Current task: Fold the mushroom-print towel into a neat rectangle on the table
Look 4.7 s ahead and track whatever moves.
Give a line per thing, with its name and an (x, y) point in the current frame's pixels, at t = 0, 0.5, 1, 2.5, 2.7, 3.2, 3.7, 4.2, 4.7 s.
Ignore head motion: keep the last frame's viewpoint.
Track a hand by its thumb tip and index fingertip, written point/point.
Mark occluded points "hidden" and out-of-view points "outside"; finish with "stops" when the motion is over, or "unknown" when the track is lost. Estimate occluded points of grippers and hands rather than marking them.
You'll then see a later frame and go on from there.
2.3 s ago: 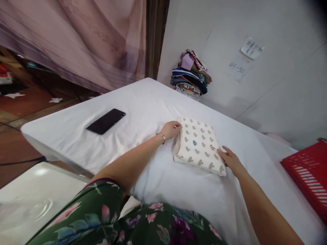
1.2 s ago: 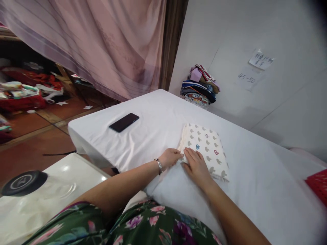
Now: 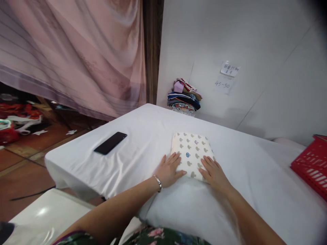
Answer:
cream mushroom-print towel: (192, 154) (192, 157) (194, 155) (186, 134) (186, 135) (187, 135) (185, 136) (184, 135) (191, 141)
left hand: (185, 172)/(183, 159) (190, 143)/(184, 135) (184, 140)/(180, 134) (175, 147)/(177, 141) (174, 142)/(176, 139) (175, 144)/(177, 141) (175, 152)/(177, 142) (171, 148)/(171, 148) (175, 155)/(178, 152)
right hand: (201, 170)/(200, 161) (194, 141)/(196, 136) (200, 139)/(202, 136) (204, 152)/(204, 142) (201, 150)/(203, 141) (205, 150)/(205, 141) (204, 153)/(203, 142) (198, 142)/(200, 137) (204, 143)/(208, 138)

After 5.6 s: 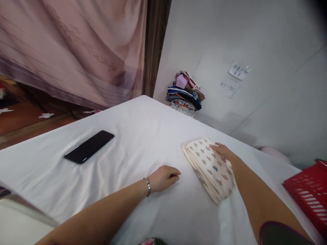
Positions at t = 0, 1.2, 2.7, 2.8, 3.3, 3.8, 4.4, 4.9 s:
cream mushroom-print towel: (211, 167) (205, 163) (191, 167) (191, 167) (190, 168) (191, 166) stops
left hand: (178, 177)/(182, 178) (195, 148)/(188, 146) (170, 153)/(169, 150) (171, 156)/(169, 149) (169, 155)/(167, 148) (171, 153)/(168, 150) (169, 159)/(167, 148) (170, 156)/(166, 145)
right hand: (211, 145)/(215, 143) (205, 140)/(206, 131) (187, 155)/(187, 152) (177, 151)/(178, 152) (182, 151)/(182, 151) (168, 162)/(168, 161) (185, 151)/(187, 144) (209, 165)/(211, 158)

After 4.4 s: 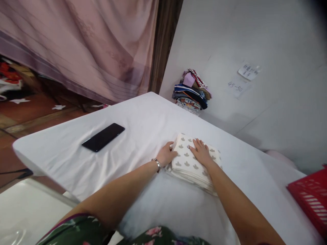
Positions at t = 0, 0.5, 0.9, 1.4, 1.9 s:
cream mushroom-print towel: (196, 162) (196, 161) (183, 161) (184, 163) (197, 164)
left hand: (176, 153)/(174, 143) (177, 151)/(174, 140) (167, 141)/(163, 137) (165, 150)/(158, 144) (180, 132)/(170, 129)
right hand: (191, 147)/(193, 141) (214, 162)/(217, 155) (212, 167)/(212, 157) (195, 151)/(195, 146) (214, 166)/(212, 167)

